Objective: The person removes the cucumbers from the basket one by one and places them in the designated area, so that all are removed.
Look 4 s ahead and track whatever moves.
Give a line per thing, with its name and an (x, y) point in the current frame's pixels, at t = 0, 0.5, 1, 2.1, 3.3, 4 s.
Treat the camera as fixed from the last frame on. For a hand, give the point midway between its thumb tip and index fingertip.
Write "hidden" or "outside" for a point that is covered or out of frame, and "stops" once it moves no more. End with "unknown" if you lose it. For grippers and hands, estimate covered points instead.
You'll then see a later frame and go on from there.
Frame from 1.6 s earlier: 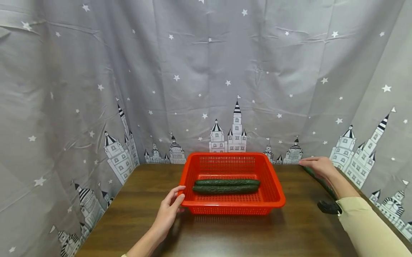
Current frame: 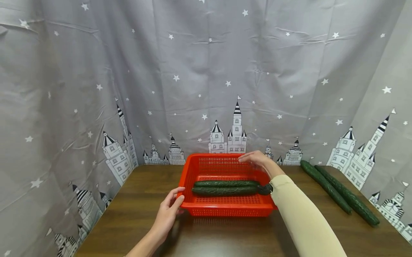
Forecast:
right hand: (231, 159) (229, 167) (228, 172) (227, 182) stops

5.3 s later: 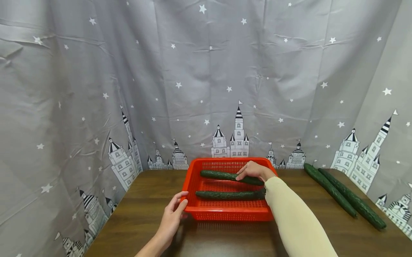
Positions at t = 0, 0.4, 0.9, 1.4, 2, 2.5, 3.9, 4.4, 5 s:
dark green cucumber: (232, 177) (233, 172) (237, 165) (247, 158) (260, 154) (279, 157) hidden (316, 183) (315, 186)
right hand: (228, 177) (229, 171) (233, 165) (242, 158) (256, 155) (272, 156) unknown

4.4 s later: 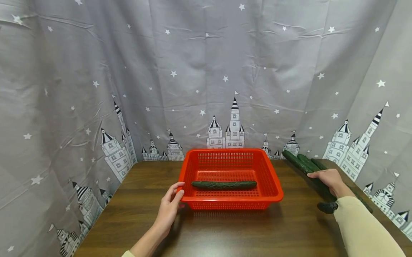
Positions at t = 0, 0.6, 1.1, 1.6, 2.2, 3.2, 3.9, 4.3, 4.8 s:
right hand: (302, 175) (300, 180) (301, 180) (301, 178) (289, 161) (255, 146) (238, 155) (230, 159) (225, 167)

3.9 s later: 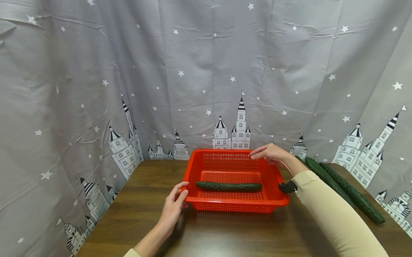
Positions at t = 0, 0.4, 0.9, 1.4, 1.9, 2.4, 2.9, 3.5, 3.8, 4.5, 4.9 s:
dark green cucumber: (229, 187) (229, 187) (229, 187) (229, 187) (229, 187) (229, 187) (229, 187) (229, 186) (230, 186) (230, 180) (232, 174)
right hand: (243, 156) (236, 160) (230, 168) (228, 174) (229, 179) (230, 184) (231, 184) (231, 183) (231, 182) (231, 178) (233, 173)

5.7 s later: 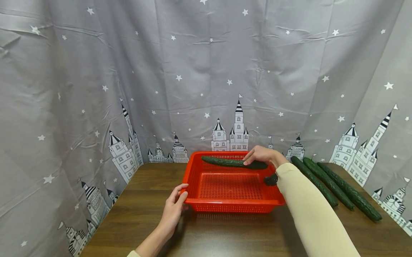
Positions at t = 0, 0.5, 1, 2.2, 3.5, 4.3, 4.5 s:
dark green cucumber: (235, 163) (240, 157) (251, 152) (286, 155) (298, 173) (298, 181) (299, 181)
right hand: (235, 163) (241, 157) (250, 152) (279, 156) (294, 176) (292, 184) (291, 185)

